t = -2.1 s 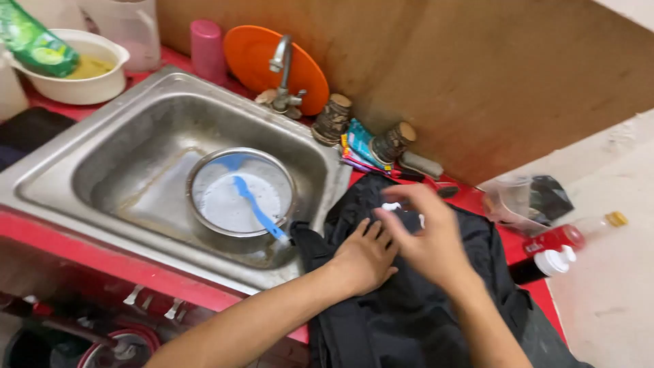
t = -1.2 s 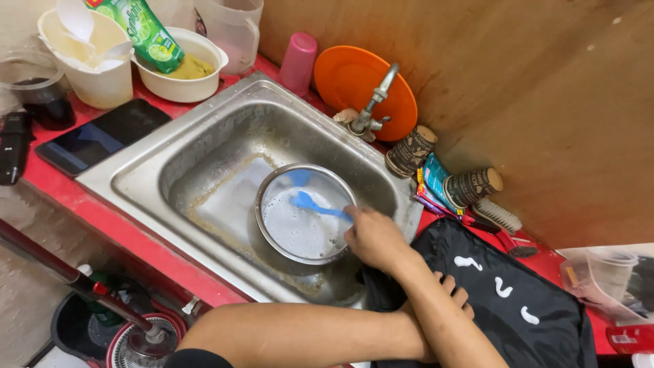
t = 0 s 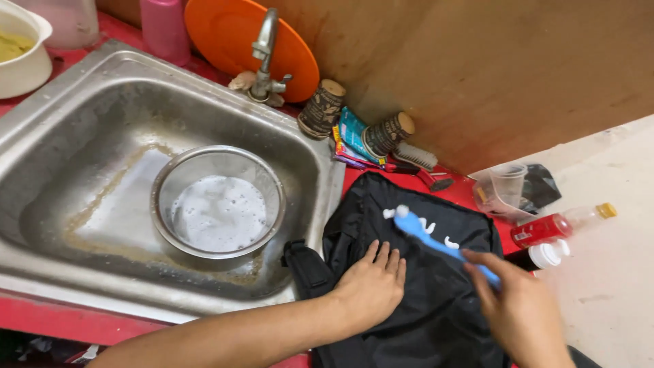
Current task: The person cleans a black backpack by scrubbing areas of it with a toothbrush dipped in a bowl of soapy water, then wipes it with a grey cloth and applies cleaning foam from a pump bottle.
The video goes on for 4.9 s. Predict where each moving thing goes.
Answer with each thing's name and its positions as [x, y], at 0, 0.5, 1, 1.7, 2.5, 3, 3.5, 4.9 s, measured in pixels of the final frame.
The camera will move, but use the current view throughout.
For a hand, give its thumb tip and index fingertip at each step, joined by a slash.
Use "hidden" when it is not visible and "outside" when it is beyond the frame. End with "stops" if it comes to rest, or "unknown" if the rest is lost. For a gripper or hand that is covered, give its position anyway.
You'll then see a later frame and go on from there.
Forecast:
blue toothbrush: [445, 248] [430, 228] [390, 209] [391, 203] [376, 206] [397, 220] [442, 231] [486, 240]
left hand: [395, 286]/[404, 259] [403, 305]/[408, 272] [407, 305]/[410, 270] [406, 303]/[408, 269] [404, 303]/[407, 268] stops
right hand: [468, 272]/[464, 259] [458, 251]/[458, 250] [396, 225]/[386, 204] [396, 218]/[388, 197] [384, 219]/[370, 200] [404, 241]/[392, 218] [444, 254]/[437, 234] [487, 256]/[479, 239]

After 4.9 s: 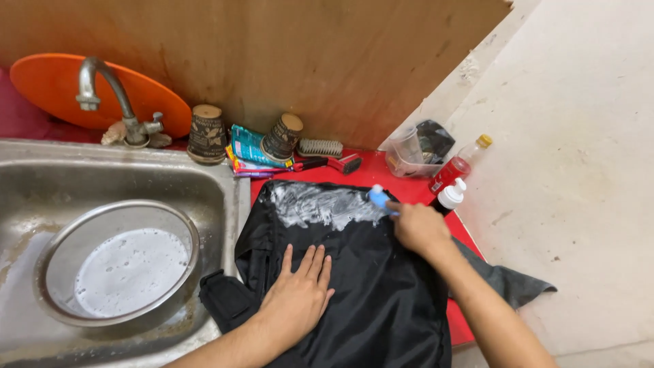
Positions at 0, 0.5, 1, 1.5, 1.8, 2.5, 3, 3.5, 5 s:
blue toothbrush: [385, 204] [344, 198] [327, 203] [375, 204] [324, 201] [368, 192] [379, 198] [279, 212] [325, 214]
right hand: [395, 218]/[388, 205] [354, 212]/[347, 197] [337, 219]/[330, 203] [388, 217]/[380, 204] [340, 217]/[329, 200] [379, 207]/[372, 193] [390, 217]/[381, 203] [294, 225]/[283, 210] [342, 234]/[330, 216]

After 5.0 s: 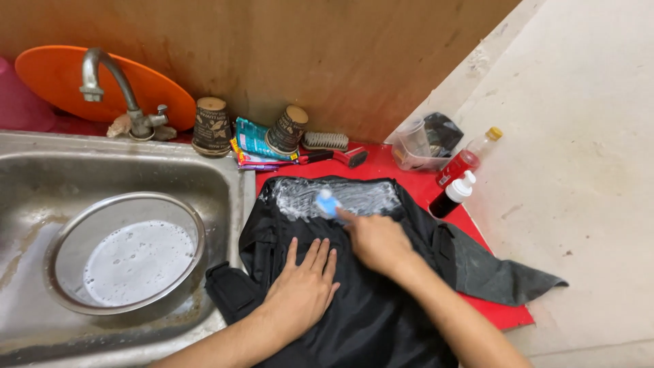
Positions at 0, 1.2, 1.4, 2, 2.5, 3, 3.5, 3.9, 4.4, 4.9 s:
blue toothbrush: [332, 208] [328, 192] [322, 196] [366, 195] [359, 195] [309, 202] [289, 212] [335, 199] [320, 203] [288, 195]
left hand: [338, 285]/[335, 249] [339, 286]/[337, 249] [334, 286]/[332, 251] [337, 287]/[334, 252] [337, 287]/[334, 252] [337, 290]/[337, 259] [334, 292]/[343, 260] [336, 289]/[332, 254] stops
right hand: [349, 228]/[336, 210] [338, 212]/[336, 207] [339, 223]/[330, 208] [371, 207]/[373, 213] [363, 205]/[366, 213] [328, 238]/[313, 209] [301, 237]/[292, 215] [350, 226]/[341, 215] [335, 237]/[325, 219] [302, 215]/[291, 197]

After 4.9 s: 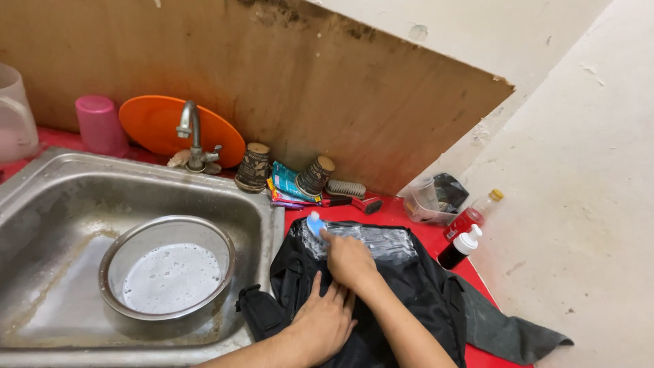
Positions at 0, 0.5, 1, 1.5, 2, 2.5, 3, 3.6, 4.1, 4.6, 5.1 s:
blue toothbrush: [319, 228] [312, 228] [315, 227] [326, 236] [341, 248] [347, 249] [348, 258] [341, 244] [339, 237] [335, 232] [332, 227]
right hand: [331, 247]/[321, 231] [325, 248]/[313, 231] [324, 249]/[319, 235] [340, 257]/[331, 242] [352, 272]/[344, 253] [365, 276]/[351, 252] [363, 279]/[352, 262] [352, 263]/[344, 245] [350, 266]/[340, 238] [345, 250]/[336, 233] [350, 254]/[335, 227]

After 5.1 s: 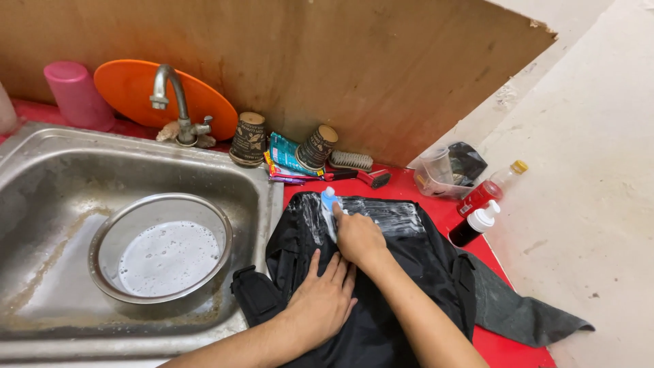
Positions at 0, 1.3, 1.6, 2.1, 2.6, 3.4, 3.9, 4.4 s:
blue toothbrush: [331, 202] [352, 216] [350, 234] [338, 237] [329, 227] [318, 213] [317, 236] [319, 227]
left hand: [357, 300]/[355, 262] [357, 299]/[355, 263] [356, 297]/[354, 262] [358, 298]/[355, 264] [356, 295]/[354, 261] [324, 271]/[286, 225] stops
right hand: [350, 231]/[335, 202] [364, 235]/[357, 217] [367, 257]/[354, 236] [357, 259]/[342, 237] [345, 245]/[333, 228] [334, 232]/[320, 213] [336, 257]/[321, 236] [339, 246]/[323, 226]

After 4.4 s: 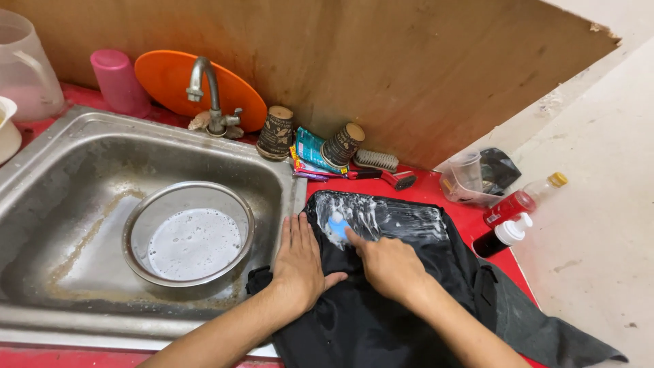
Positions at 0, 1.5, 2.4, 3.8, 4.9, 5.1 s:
blue toothbrush: [342, 229] [380, 217] [392, 221] [413, 226] [438, 222] [449, 248]
right hand: [361, 251]/[346, 228] [391, 237]/[384, 218] [406, 244]/[397, 223] [437, 251]/[417, 225] [447, 241]/[441, 224] [470, 268]/[453, 249]

